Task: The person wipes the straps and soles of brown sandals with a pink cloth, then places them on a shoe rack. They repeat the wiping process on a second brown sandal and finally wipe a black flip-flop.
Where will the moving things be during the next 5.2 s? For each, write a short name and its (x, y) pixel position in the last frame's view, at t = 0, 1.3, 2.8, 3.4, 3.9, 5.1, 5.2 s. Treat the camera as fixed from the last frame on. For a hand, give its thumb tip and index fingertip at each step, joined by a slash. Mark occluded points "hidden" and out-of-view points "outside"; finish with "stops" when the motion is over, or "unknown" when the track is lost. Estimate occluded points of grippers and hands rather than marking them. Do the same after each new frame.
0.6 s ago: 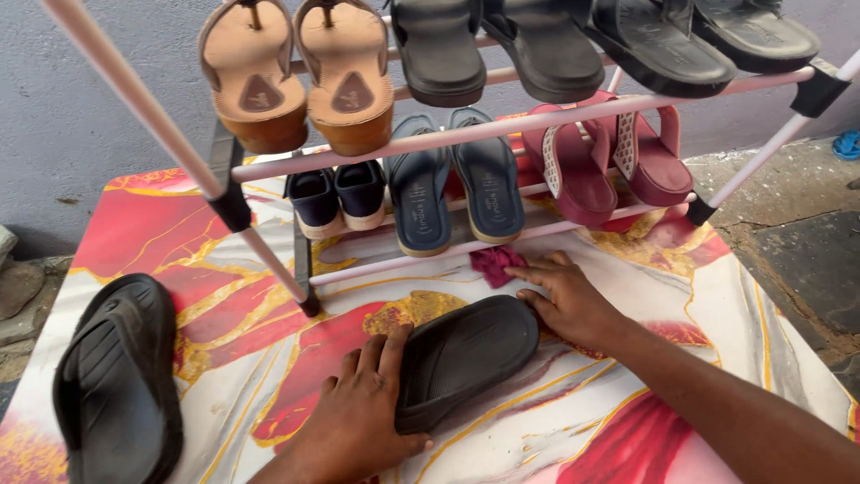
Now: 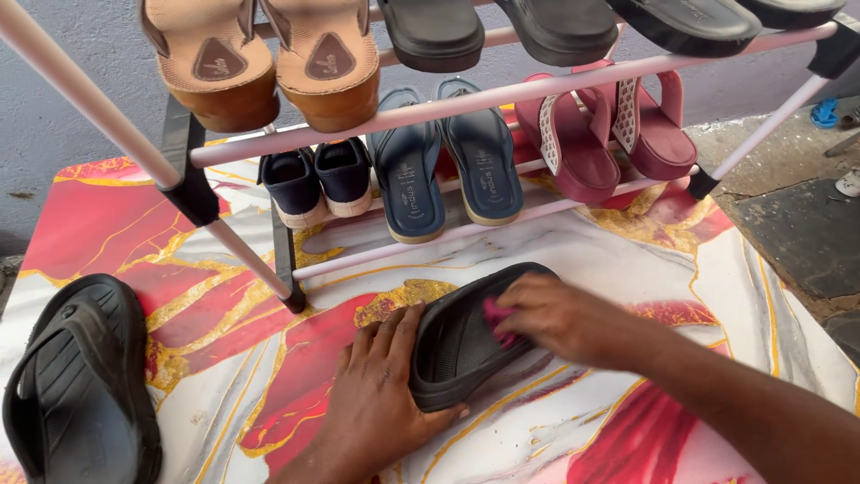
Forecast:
black flip-flop: (460, 342) (461, 348) (440, 335) (451, 344) stops
pink cloth: (499, 319) (507, 295) (490, 315) (508, 299) (509, 323) (518, 291) (506, 315)
left hand: (462, 413)/(411, 298) (463, 415)/(412, 303) (437, 381)/(455, 338) (467, 401)/(480, 364) (476, 404)/(479, 373) (477, 410)/(479, 399) (474, 409)/(476, 400)
right hand: (526, 332)/(503, 325) (526, 346)/(514, 304) (535, 331)/(512, 313) (526, 331)/(508, 313) (526, 335)/(499, 318) (536, 308)/(516, 288) (531, 329)/(512, 311)

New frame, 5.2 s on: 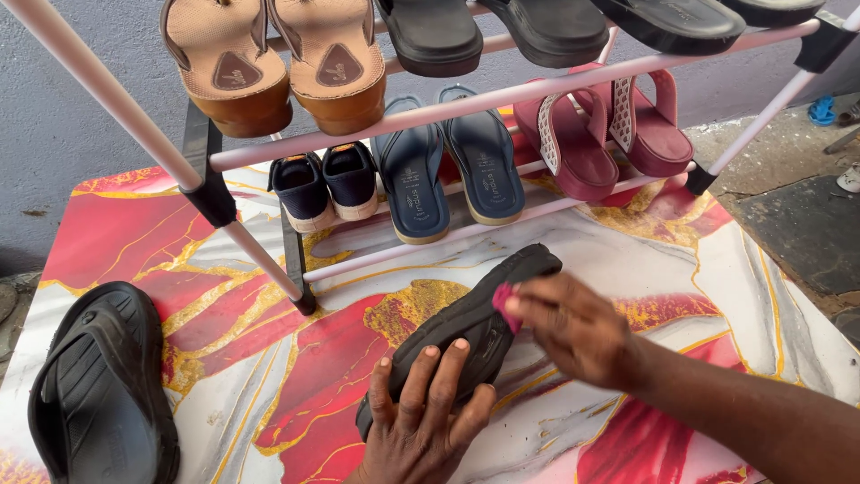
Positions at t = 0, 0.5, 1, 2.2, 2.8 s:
black flip-flop: (457, 336) (459, 339) (457, 342) (452, 307) (479, 329)
pink cloth: (508, 305) (512, 287) (485, 306) (555, 253) (528, 272)
left hand: (481, 398)/(482, 388) (483, 402)/(482, 386) (486, 401)/(484, 384) (447, 378)/(422, 304) (467, 391)/(429, 307)
right hand: (533, 319)/(513, 299) (537, 311)/(514, 290) (526, 337)/(503, 303) (563, 261)/(551, 239) (536, 290)/(526, 272)

